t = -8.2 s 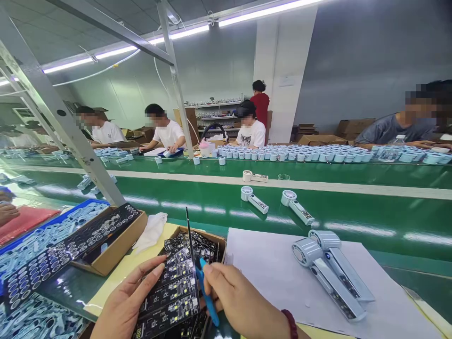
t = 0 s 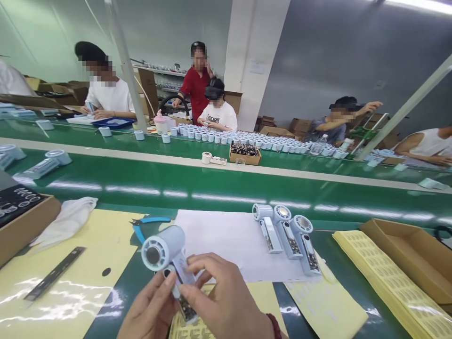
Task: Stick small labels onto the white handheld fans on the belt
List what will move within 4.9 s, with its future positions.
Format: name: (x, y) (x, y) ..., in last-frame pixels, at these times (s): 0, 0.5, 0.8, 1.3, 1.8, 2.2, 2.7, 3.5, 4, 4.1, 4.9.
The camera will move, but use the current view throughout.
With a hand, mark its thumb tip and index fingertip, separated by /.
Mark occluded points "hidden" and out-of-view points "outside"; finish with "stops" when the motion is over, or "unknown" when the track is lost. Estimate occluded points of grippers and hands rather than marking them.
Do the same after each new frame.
white handheld fan: (172, 268) (169, 267) (168, 267) (166, 266) (184, 266) (181, 268) (190, 274) (190, 294) (189, 295) (189, 294) (192, 270)
small translucent label: hidden (178, 236) (177, 237) (184, 300) (189, 292) (186, 292) (191, 302) hidden hidden hidden hidden
right hand: (187, 287)/(186, 270) (179, 244)/(172, 233) (176, 245)/(173, 231) (188, 287)/(201, 252) (195, 291)/(205, 266) (192, 290)/(202, 267) (199, 284)/(221, 237) (245, 266)/(243, 270) (237, 325)/(235, 327) (240, 323)/(235, 328) (199, 307)/(201, 311)

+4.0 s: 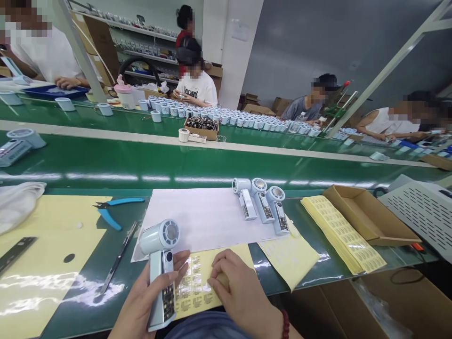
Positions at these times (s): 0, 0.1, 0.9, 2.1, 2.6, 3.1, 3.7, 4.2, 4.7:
white handheld fan: (161, 266) (162, 265) (164, 244) (170, 161) stops
white handheld fan: (244, 198) (244, 198) (244, 198) (244, 198) (239, 194) (169, 229) (153, 260) stops
left hand: (178, 265)/(178, 251) (180, 268)/(178, 251) (156, 229)/(167, 226) (218, 173)/(213, 177) (247, 195)/(244, 201) (175, 223)/(186, 226) (148, 236)/(166, 231) (148, 234)/(162, 232) (168, 247)/(167, 243)
right hand: (214, 283)/(211, 285) (217, 281)/(212, 285) (173, 275)/(173, 278) (147, 236)/(150, 220) unknown

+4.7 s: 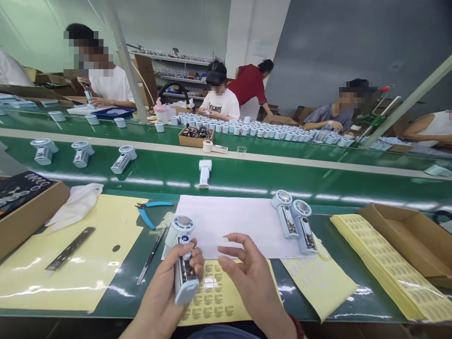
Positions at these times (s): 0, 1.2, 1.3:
white handheld fan: (183, 257) (192, 248) (192, 247)
left hand: (195, 248)/(195, 244) (196, 227)/(202, 236) (194, 226)/(201, 233)
right hand: (216, 258)/(222, 244) (197, 276)/(201, 280) (196, 275)/(199, 279)

